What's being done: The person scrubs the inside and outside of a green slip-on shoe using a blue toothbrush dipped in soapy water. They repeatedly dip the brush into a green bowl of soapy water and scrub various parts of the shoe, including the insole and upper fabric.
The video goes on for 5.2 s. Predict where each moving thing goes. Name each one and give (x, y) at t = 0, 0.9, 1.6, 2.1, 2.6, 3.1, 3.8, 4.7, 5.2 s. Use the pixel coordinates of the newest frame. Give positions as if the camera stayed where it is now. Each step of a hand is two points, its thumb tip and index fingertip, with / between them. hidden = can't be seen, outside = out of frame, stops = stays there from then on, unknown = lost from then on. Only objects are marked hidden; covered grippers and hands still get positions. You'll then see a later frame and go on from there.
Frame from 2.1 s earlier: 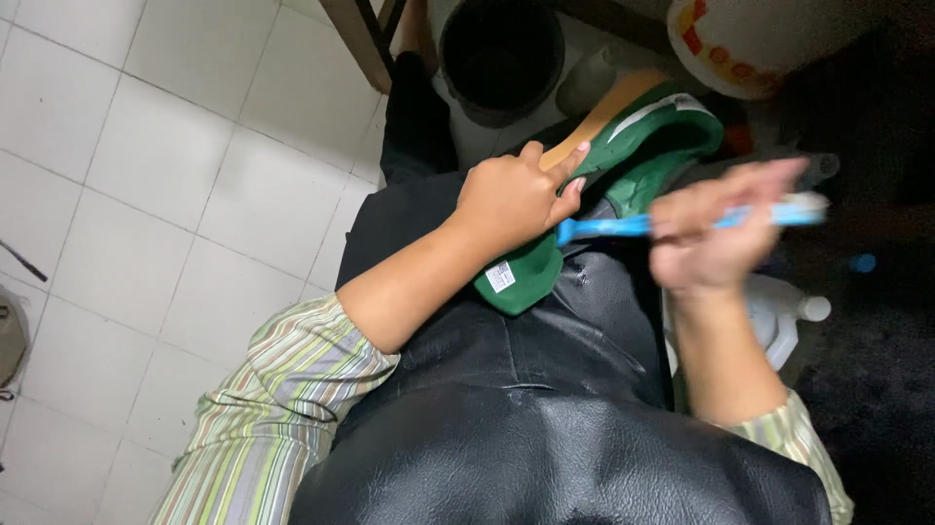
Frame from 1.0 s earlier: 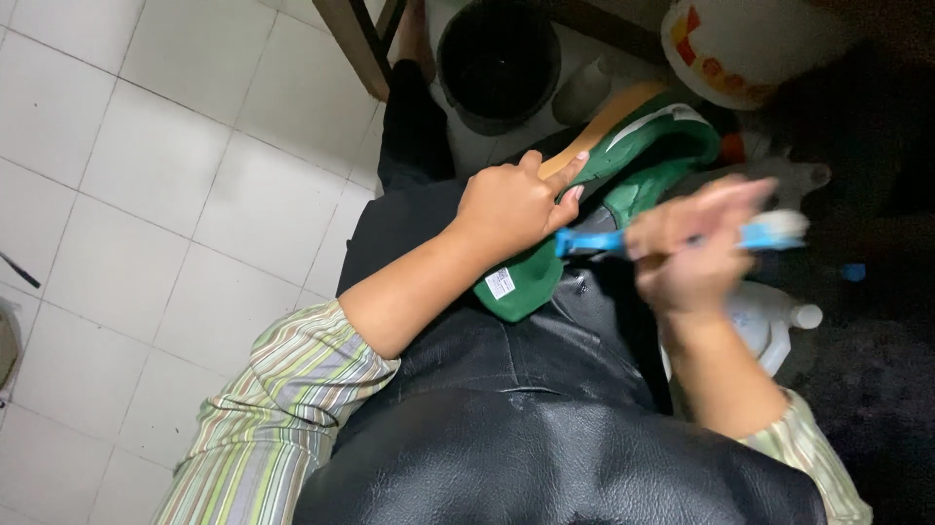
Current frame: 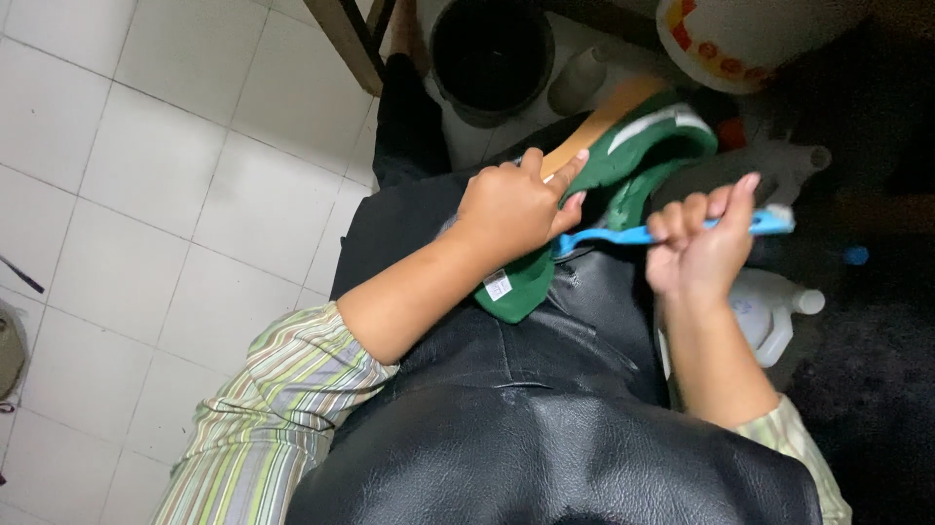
green sneaker with tan sole: (593, 197) (590, 192) (583, 192) (588, 189) (591, 193) (586, 189) (549, 169) outside outside
blue long-handled brush: (675, 232) (779, 193) (732, 187) (788, 179) (681, 240) (765, 212) outside hidden hidden
left hand: (580, 197)/(581, 159) (570, 192)/(577, 154) (562, 191)/(569, 153) (573, 189)/(575, 148) (578, 199)/(576, 159) (566, 189)/(572, 147) (533, 86)/(471, 118) outside outside
right hand: (762, 178)/(712, 211) (925, 161)/(834, 192) (852, 138)/(778, 170) (934, 157)/(835, 173) (762, 188)/(707, 242) (923, 177)/(824, 209) outside unknown

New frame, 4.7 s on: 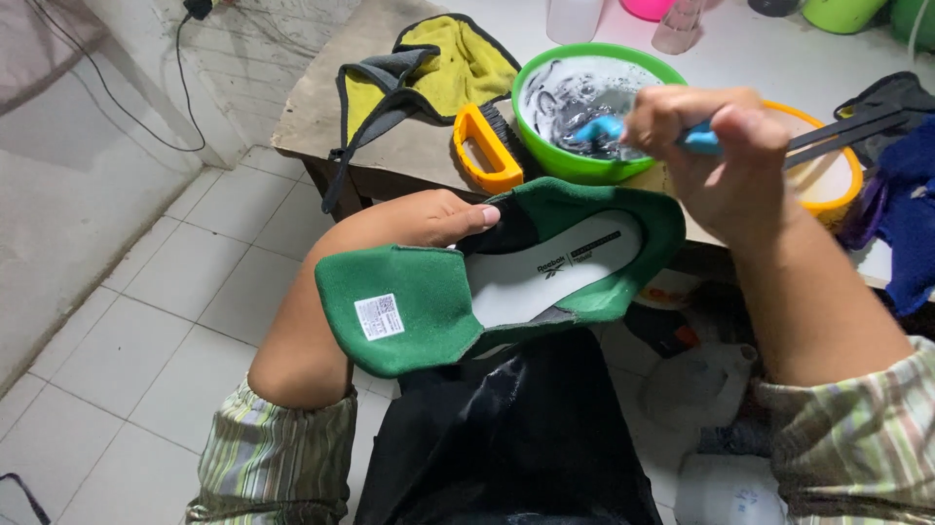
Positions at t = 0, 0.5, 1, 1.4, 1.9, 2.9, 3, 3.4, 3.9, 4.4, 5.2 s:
green sneaker with tan sole: (504, 277) (505, 280) (520, 400) (543, 415) (549, 422) stops
blue long-handled brush: (679, 137) (730, 129) (670, 435) (576, 415) (575, 446) (571, 460) (574, 425) (573, 467) (571, 466) (573, 449) (571, 472)
left hand: (500, 216)/(448, 236) (507, 217)/(456, 243) (511, 341)/(522, 324) (543, 390)/(526, 375) (568, 372)/(550, 347) (560, 376)/(548, 338) (561, 376)/(549, 339) (565, 382)/(550, 340) stops
right hand: (733, 108)/(680, 162) (854, 155)/(731, 175) (700, 479)/(700, 500) (556, 489)/(577, 468) (552, 509)/(574, 489) outside/(562, 502) (554, 518)/(566, 496) outside/(568, 509) (555, 521)/(561, 503) (564, 500)/(574, 494) outside/(571, 516)

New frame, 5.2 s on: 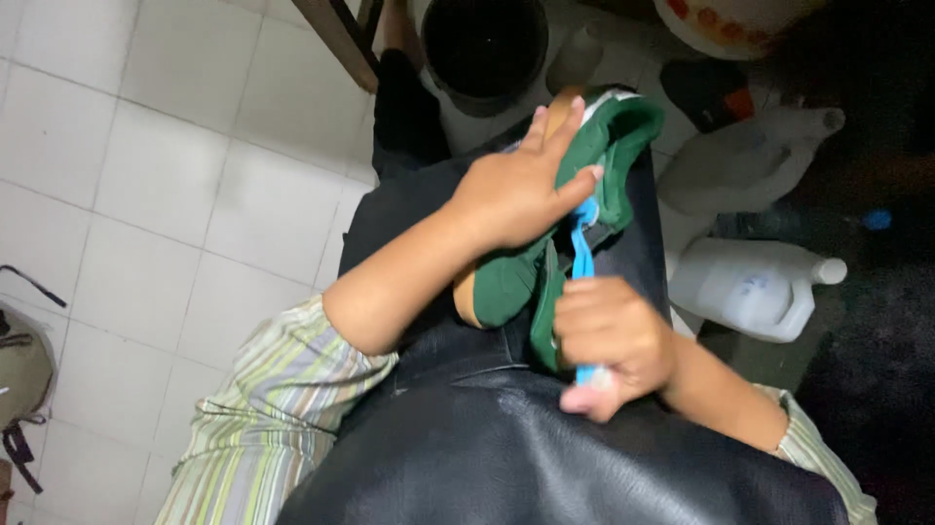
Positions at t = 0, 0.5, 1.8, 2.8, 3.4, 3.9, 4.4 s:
blue long-handled brush: (586, 289) (586, 285) (589, 296) (611, 257) (612, 276) (605, 280) (620, 214)
left hand: (598, 171)/(581, 100) (591, 169)/(577, 99) (595, 178)/(580, 103) (580, 229)/(580, 118) (571, 216)/(577, 110) stops
right hand: (563, 361)/(579, 337) (567, 358)/(574, 332) (585, 358)/(581, 335) (593, 316)/(596, 312) (617, 369)/(609, 341) (605, 368)/(608, 340) (630, 297)/(607, 258)

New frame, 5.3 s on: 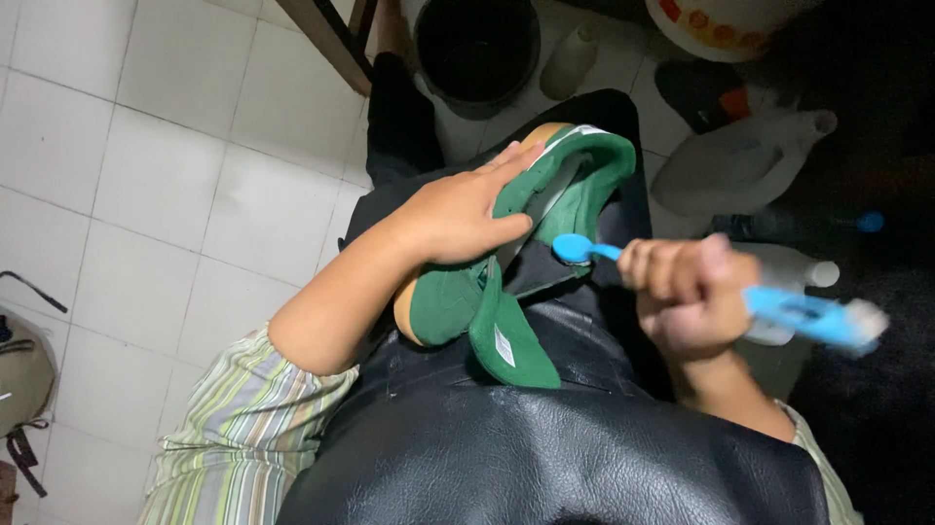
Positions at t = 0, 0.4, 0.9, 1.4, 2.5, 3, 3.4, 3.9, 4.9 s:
blue long-handled brush: (709, 281) (727, 317) (750, 320) (761, 264) (749, 273) (693, 275) (644, 262) (727, 261) (733, 237)
right hand: (712, 254)/(687, 304) (748, 278)/(704, 331) (723, 327)/(731, 335) (852, 255)/(770, 283) (809, 245)/(732, 287) (648, 238)/(657, 282) (623, 225)/(624, 264) (664, 219)/(696, 271) (769, 206)/(719, 260)

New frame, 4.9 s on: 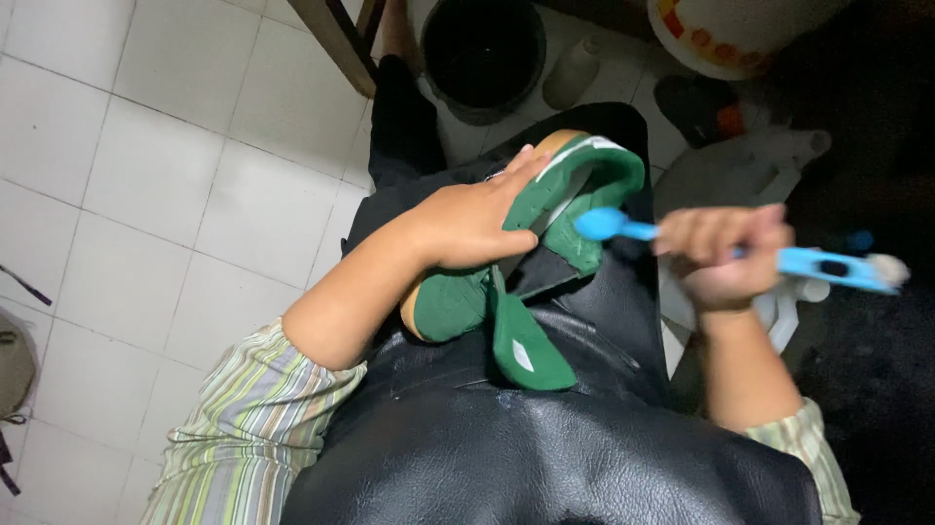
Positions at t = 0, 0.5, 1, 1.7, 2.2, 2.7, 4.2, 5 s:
green sneaker with tan sole: (526, 248) (525, 247) (500, 253) (501, 237) (505, 236) (508, 244) (523, 255) (495, 243)
blue long-handled brush: (738, 249) (784, 252) (702, 259) (720, 236) (783, 222) (700, 250) (746, 248) (835, 224)
left hand: (527, 242)/(548, 154) (528, 240)/(547, 151) (504, 217)/(538, 164) (505, 188)/(520, 186) (507, 197)/(526, 174) (519, 206)/(532, 166) (542, 223)/(548, 167) (489, 222)/(512, 195)
right hand: (775, 220)/(722, 272) (868, 251)/(777, 270) (782, 229)/(705, 273) (817, 207)/(711, 249) (869, 200)/(766, 235) (790, 219)/(706, 259) (840, 232)/(757, 257) (915, 214)/(796, 230)

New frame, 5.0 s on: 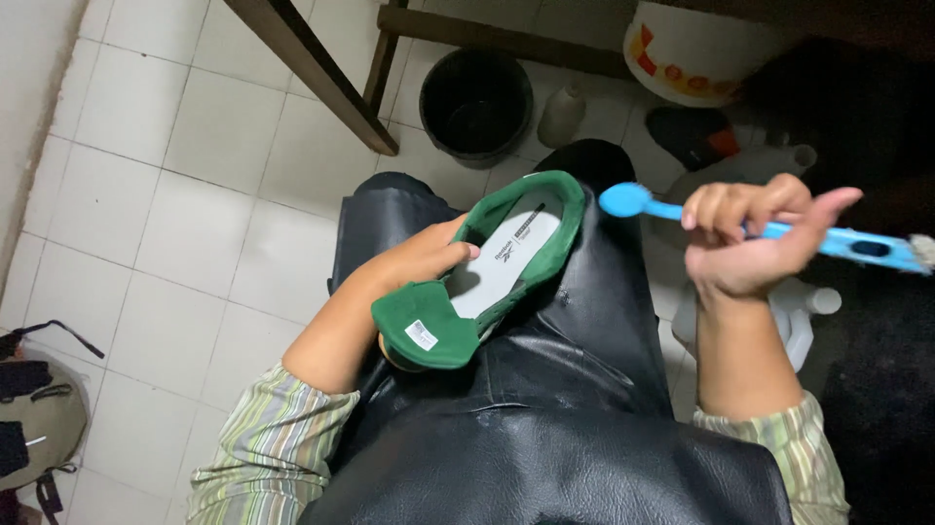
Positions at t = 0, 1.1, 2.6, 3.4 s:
green sneaker with tan sole: (479, 273) (483, 268) (390, 358) outside
blue long-handled brush: (764, 227) (689, 262) (432, 340) outside
left hand: (470, 253)/(493, 228) (478, 248)/(505, 220) (355, 257)/(492, 201) outside
right hand: (824, 212)/(737, 237) (774, 225)/(682, 266) (526, 424)/(524, 350) outside

